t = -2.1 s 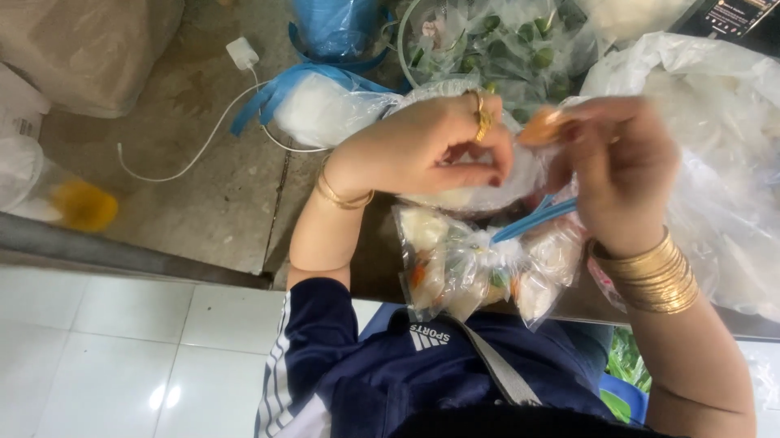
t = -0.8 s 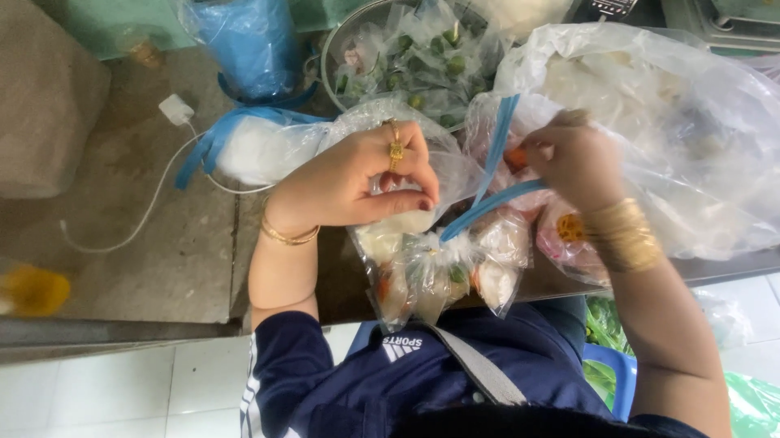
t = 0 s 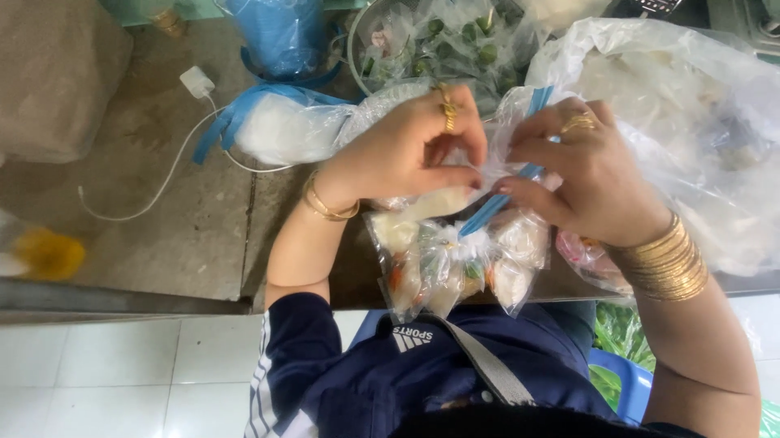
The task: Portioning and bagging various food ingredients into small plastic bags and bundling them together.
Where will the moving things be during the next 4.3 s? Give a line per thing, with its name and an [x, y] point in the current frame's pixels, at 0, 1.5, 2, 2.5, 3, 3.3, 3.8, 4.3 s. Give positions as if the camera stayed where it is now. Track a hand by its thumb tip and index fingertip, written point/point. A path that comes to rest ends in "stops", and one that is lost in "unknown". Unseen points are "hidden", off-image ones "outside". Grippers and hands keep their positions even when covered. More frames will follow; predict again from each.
small clear bag of food: [439, 198] [411, 126] [458, 189] [470, 184] [491, 192] [487, 188] [482, 191] [449, 240]
small lime packet: hidden [473, 116] [478, 192] [479, 183] [496, 194] [482, 190] [490, 192] [434, 244]
red sauce sachet: hidden hidden hidden [508, 180] [512, 183] [515, 185] [516, 178] [466, 240]
left hand: [482, 177]/[475, 162] [434, 67]/[443, 71] [503, 169]/[514, 139] [494, 147]/[507, 134] [523, 174]/[530, 141] [510, 160]/[518, 160] [519, 158]/[528, 157] [468, 221]/[473, 219]
right hand: [499, 187]/[513, 167] [493, 70]/[491, 80] [491, 147]/[521, 115] [516, 154]/[523, 143] [520, 155]/[533, 139] [600, 178]/[596, 180] [594, 221]/[591, 236] [619, 211]/[611, 216]

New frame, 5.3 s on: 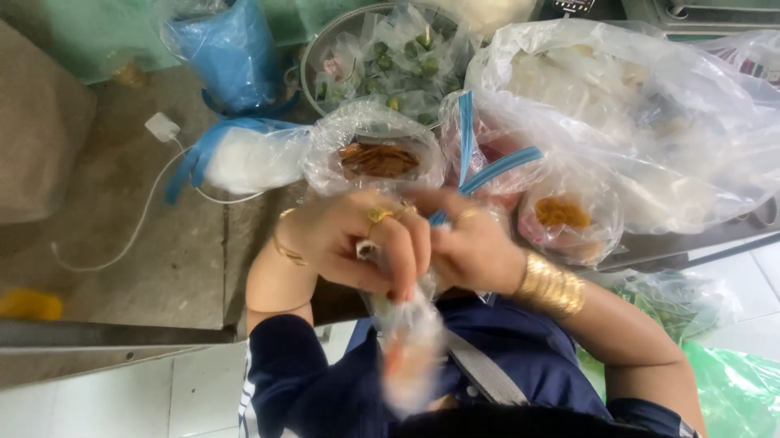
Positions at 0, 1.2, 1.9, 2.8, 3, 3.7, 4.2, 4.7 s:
bundle of filled bags on blue ribbon: [427, 267] [427, 267] [427, 267] [427, 267] [427, 267] [424, 271] [422, 269] [380, 284]
small clear bag of food: [408, 347] [424, 217] [398, 229] [416, 239] [406, 241] [381, 252] [373, 255] [363, 258]
small lime packet: hidden [427, 219] hidden [426, 236] [420, 239] [405, 246] [399, 250] [391, 259]
red sauce sachet: [394, 358] [451, 213] hidden hidden hidden hidden hidden hidden
left hand: [390, 292]/[402, 293] [427, 188]/[427, 182] [457, 161]/[455, 151] [460, 209]/[463, 208] [454, 182]/[453, 169] [430, 213]/[425, 207] [421, 226]/[415, 224] [410, 186]/[431, 160]
right hand: [420, 254]/[413, 253] [484, 225]/[478, 206] [467, 204]/[447, 196] [488, 186]/[479, 196] [489, 198]/[463, 190] [455, 220]/[467, 216] [436, 238]/[436, 237] [630, 113]/[652, 112]

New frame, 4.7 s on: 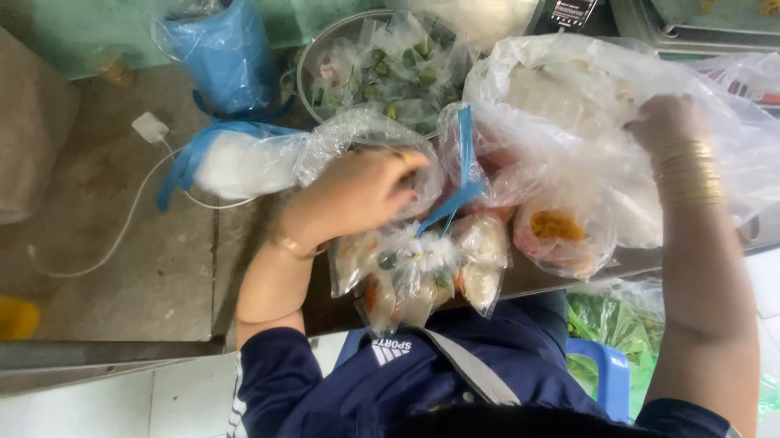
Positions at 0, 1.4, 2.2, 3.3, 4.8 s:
small clear bag of food: hidden [485, 250] [299, 321] [328, 188] [372, 228]
left hand: [409, 191]/[431, 165] [430, 248]/[421, 143] [267, 387]/[282, 372] [328, 151]/[331, 143] [390, 217]/[394, 210]
right hand: [622, 123]/[643, 123] [555, 138]/[552, 156] [353, 178]/[341, 183] [355, 115]/[352, 127] [470, 166]/[478, 185]

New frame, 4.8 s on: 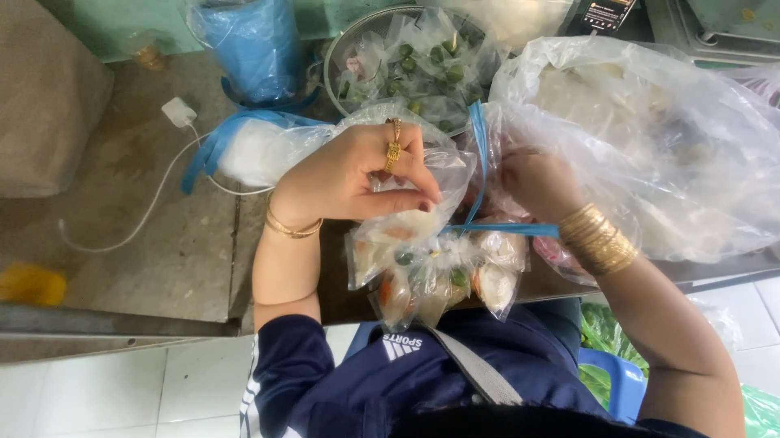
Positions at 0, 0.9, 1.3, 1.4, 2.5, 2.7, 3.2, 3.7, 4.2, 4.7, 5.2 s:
small clear bag of food: [412, 217] [414, 198] [347, 157] [338, 156] [371, 137] [415, 155] [416, 176] [429, 188] [438, 176] [439, 172] [435, 177]
small lime packet: hidden hidden hidden hidden [438, 110] [429, 144] [411, 164] [434, 173] [434, 169] [428, 169] [429, 177]
red sauce sachet: hidden [419, 206] [344, 176] [329, 175] [367, 151] [406, 169] [405, 193] [421, 195] [431, 192] hidden hidden
left hand: [430, 206]/[436, 200] [425, 153]/[400, 147] [348, 121]/[352, 73] [350, 116]/[348, 101] [386, 72]/[395, 75] [419, 102]/[433, 96] [428, 125]/[436, 120] [457, 152]/[465, 124] [450, 136]/[463, 137] [450, 135]/[455, 137] [460, 151]/[451, 150]
right hand: [499, 165]/[505, 184] [454, 162]/[467, 169] [437, 83]/[423, 76] [442, 96]/[434, 100] [459, 71]/[458, 63] [447, 89]/[453, 67] [449, 136]/[453, 121] [447, 145]/[442, 137] [567, 222]/[581, 226] [557, 214]/[553, 218] [591, 207]/[583, 218]

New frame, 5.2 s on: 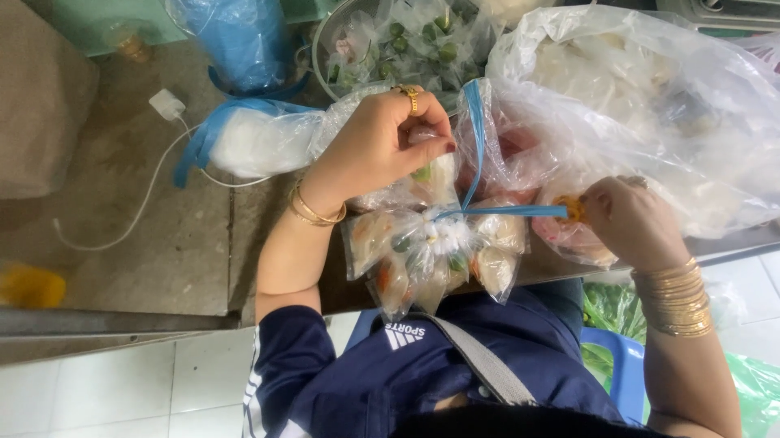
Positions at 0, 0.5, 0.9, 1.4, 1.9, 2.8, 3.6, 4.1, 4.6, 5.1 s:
small clear bag of food: [429, 173] [450, 176] [468, 133] [429, 100] [413, 156] [423, 170] [424, 177] [419, 182] [420, 209] [389, 242]
small lime packet: [423, 173] hidden hidden hidden hidden hidden hidden hidden [429, 194] [398, 246]
red sauce sachet: hidden hidden hidden hidden hidden [405, 184] [399, 189] [395, 192] [408, 222] hidden
yellow rubber band: [576, 208] [509, 194] [418, 175] hidden hidden hidden [444, 102] hidden hidden hidden
left hand: [454, 144]/[446, 143] [467, 148]/[483, 125] [448, 114]/[453, 102] [406, 91]/[416, 92] [429, 126]/[420, 115] [453, 101]/[450, 89] [440, 96]/[433, 98] [461, 141]/[455, 135] [442, 158]/[453, 155] [446, 223]/[450, 207]
right hand: [594, 193]/[587, 205] [505, 131]/[501, 130] [394, 248]/[376, 224] [466, 146]/[443, 158] [428, 157]/[427, 148] [471, 79]/[458, 86] [464, 130]/[447, 115] [479, 112]/[476, 131] [495, 150]/[475, 166] [458, 228]/[441, 220]

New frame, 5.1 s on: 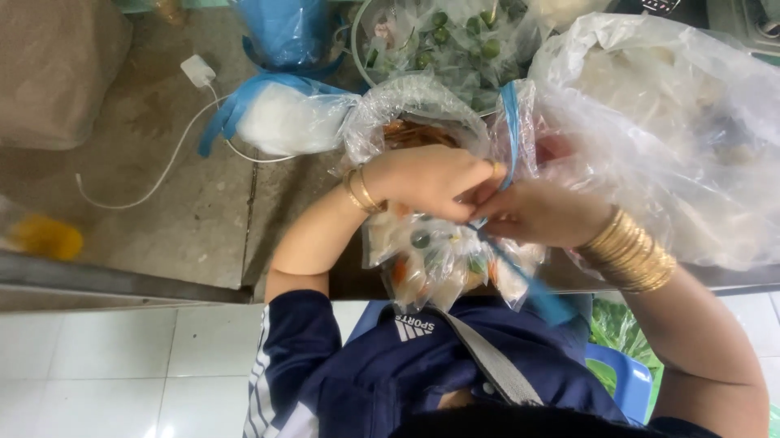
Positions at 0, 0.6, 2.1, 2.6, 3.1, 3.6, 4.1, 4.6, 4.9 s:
bundle of filled bags on blue ribbon: [453, 258] [444, 253] [429, 254] [442, 258] [479, 282] [488, 291] [484, 300] [496, 303] [508, 304]
small clear bag of food: [412, 234] [378, 233] hidden hidden hidden hidden hidden hidden hidden
left hand: [472, 222]/[477, 205] [424, 209]/[426, 206] [420, 204]/[417, 223] [425, 218]/[419, 240] [465, 243]/[452, 257] [493, 266]/[487, 279] [487, 287]/[491, 301] [491, 293]/[489, 304] [502, 290]/[491, 302]
right hand: [481, 228]/[464, 218] [494, 188]/[482, 204] [509, 191]/[495, 202] [529, 211]/[517, 219] [607, 272]/[586, 271] [628, 258]/[598, 266] [622, 262]/[595, 270] [617, 257]/[594, 251] [624, 259]/[601, 258]

